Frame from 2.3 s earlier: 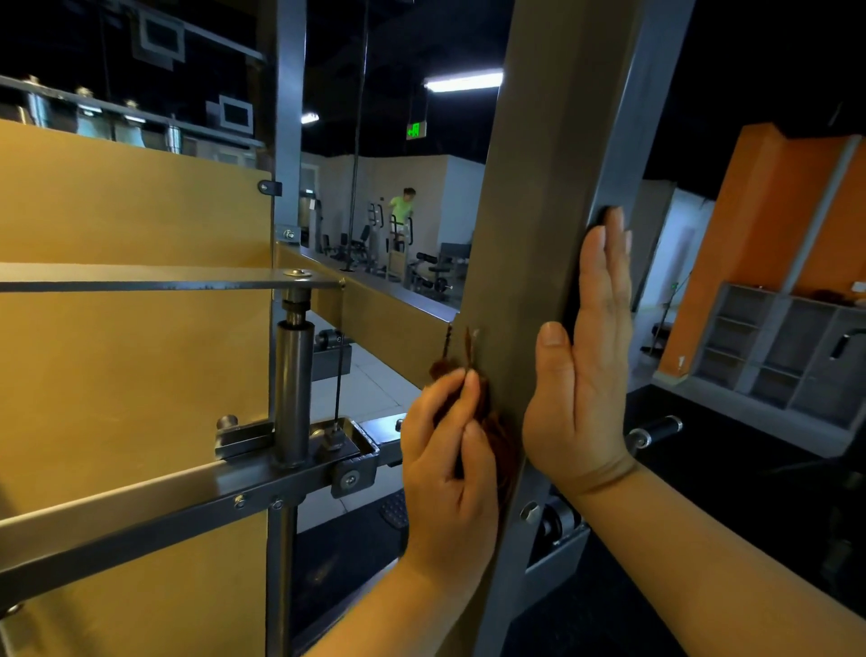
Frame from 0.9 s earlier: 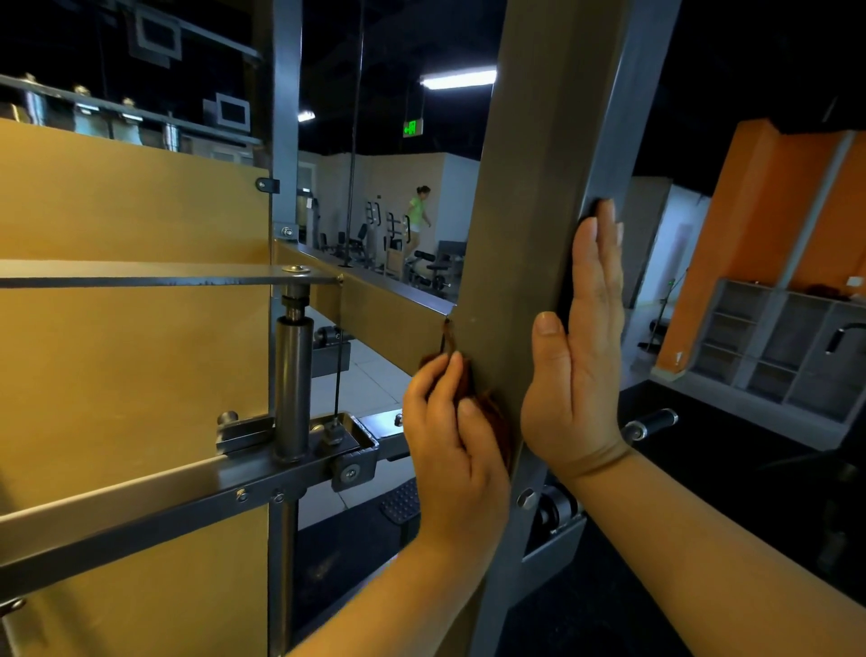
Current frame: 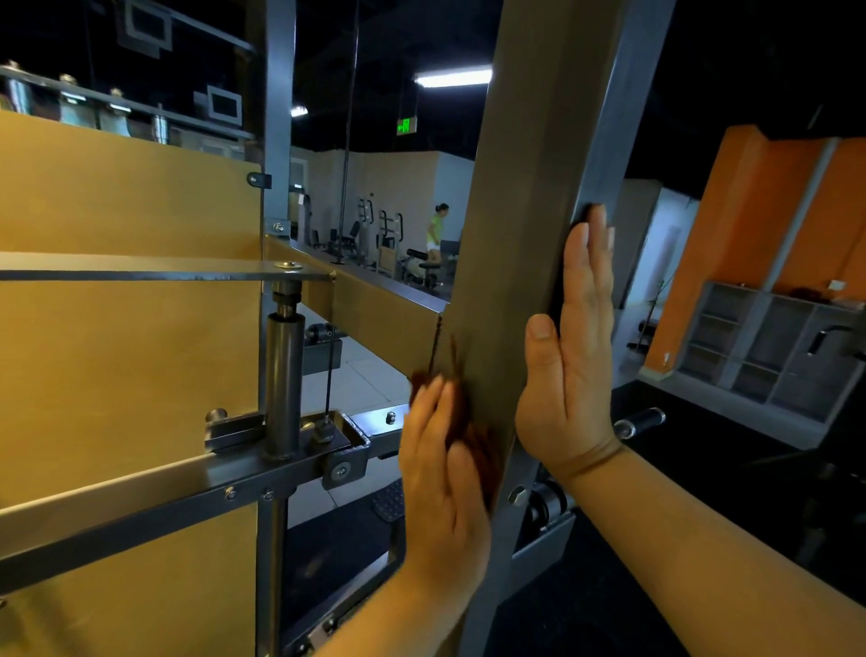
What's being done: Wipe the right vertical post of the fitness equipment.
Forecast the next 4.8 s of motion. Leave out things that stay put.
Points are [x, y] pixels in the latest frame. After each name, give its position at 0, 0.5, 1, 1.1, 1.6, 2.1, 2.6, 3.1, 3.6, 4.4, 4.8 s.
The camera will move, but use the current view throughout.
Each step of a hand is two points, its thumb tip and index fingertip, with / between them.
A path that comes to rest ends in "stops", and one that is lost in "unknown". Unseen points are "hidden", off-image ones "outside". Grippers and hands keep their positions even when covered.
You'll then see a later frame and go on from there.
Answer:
reddish-brown cleaning cloth: [465, 431] [474, 412] [465, 455] [458, 503] [435, 554] [449, 563] [444, 578] [438, 550] [443, 551] [455, 433] [446, 430]
left hand: [452, 444]/[440, 386] [459, 430]/[450, 375] [455, 472]/[447, 422] [446, 513]/[441, 463] [427, 558]/[415, 510] [440, 576]/[426, 516] [439, 583]/[418, 528] [443, 568]/[434, 521] [448, 591]/[442, 535] [459, 485]/[446, 424] [448, 473]/[441, 411]
right hand: [544, 308]/[580, 234] [533, 340]/[575, 273] [531, 351]/[573, 290] [520, 377]/[565, 317] [512, 391]/[557, 333] [504, 415]/[550, 361] [503, 416]/[547, 361] [504, 419]/[549, 362] [505, 421]/[550, 363] stops

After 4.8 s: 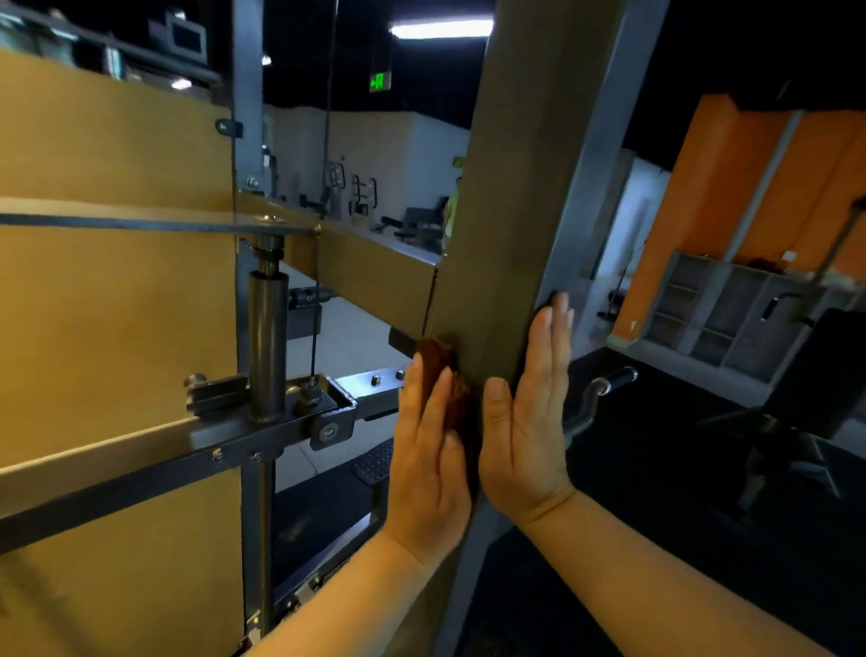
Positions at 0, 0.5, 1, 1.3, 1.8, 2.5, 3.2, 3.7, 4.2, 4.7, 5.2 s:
reddish-brown cleaning cloth: [444, 379] [453, 350] [498, 191] [468, 326] [448, 363] [430, 482] [451, 437] [458, 445] [408, 504] [397, 492] [452, 379]
left hand: [446, 421]/[439, 361] [473, 393]/[457, 326] [496, 240]/[501, 170] [476, 369]/[469, 304] [453, 409]/[436, 345] [433, 508]/[423, 459] [452, 476]/[438, 426] [461, 476]/[450, 429] [422, 529]/[410, 484] [412, 510]/[400, 480] [459, 405]/[436, 345]
right hand: [501, 369]/[545, 308] [498, 372]/[553, 299] [534, 278]/[598, 188] [522, 279]/[594, 190] [493, 342]/[554, 268] [471, 397]/[485, 321] [466, 412]/[471, 334] [470, 409]/[469, 338] [466, 439]/[462, 377] [497, 369]/[534, 286] [533, 284]/[590, 193]

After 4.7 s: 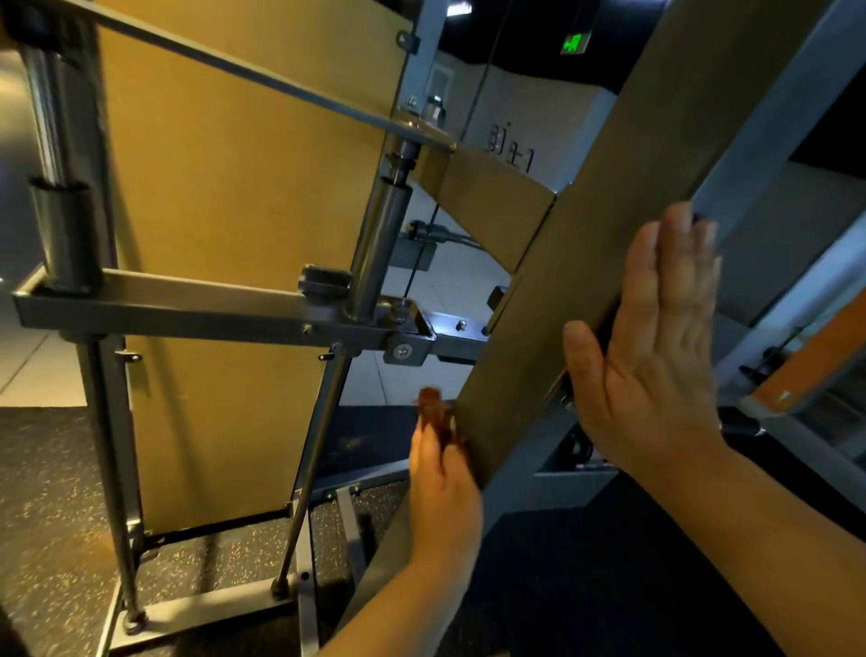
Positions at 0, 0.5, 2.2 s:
reddish-brown cleaning cloth: [437, 417] [527, 315] hidden
left hand: [445, 438]/[445, 410] [524, 344]/[522, 274] unknown
right hand: [579, 312]/[659, 227] [659, 222]/[783, 116] unknown

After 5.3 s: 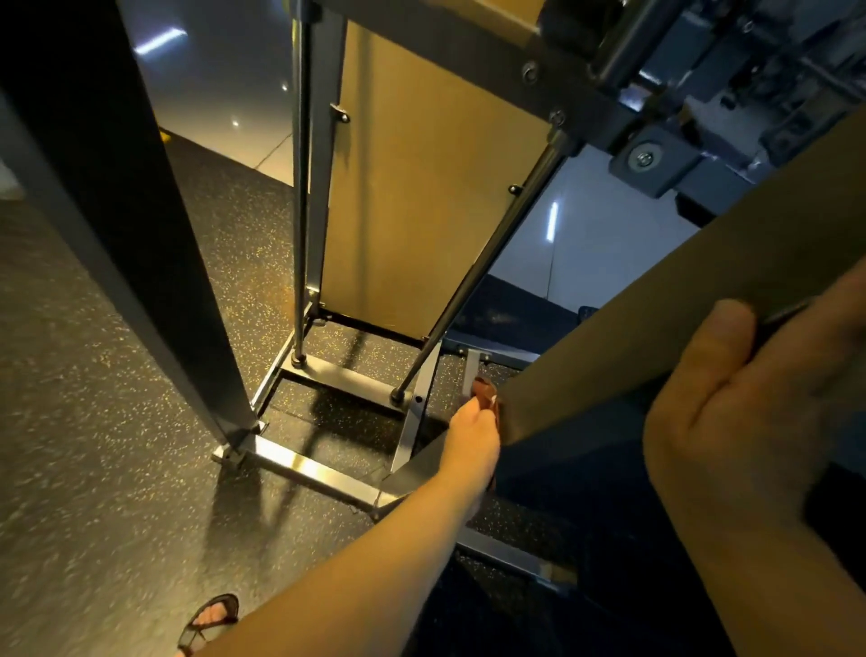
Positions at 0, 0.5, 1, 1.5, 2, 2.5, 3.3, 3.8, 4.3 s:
reddish-brown cleaning cloth: hidden [594, 351] hidden hidden hidden hidden outside outside outside

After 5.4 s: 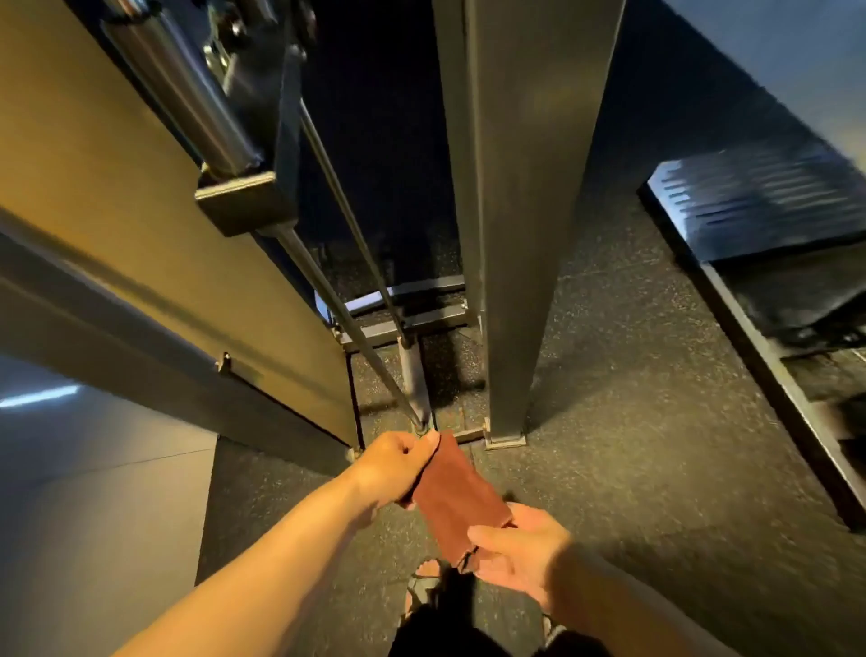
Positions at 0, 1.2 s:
reddish-brown cleaning cloth: [456, 499] [452, 443]
left hand: [438, 431]/[417, 468] [437, 433]/[445, 431]
right hand: [474, 544]/[462, 530] [454, 459]/[455, 457]

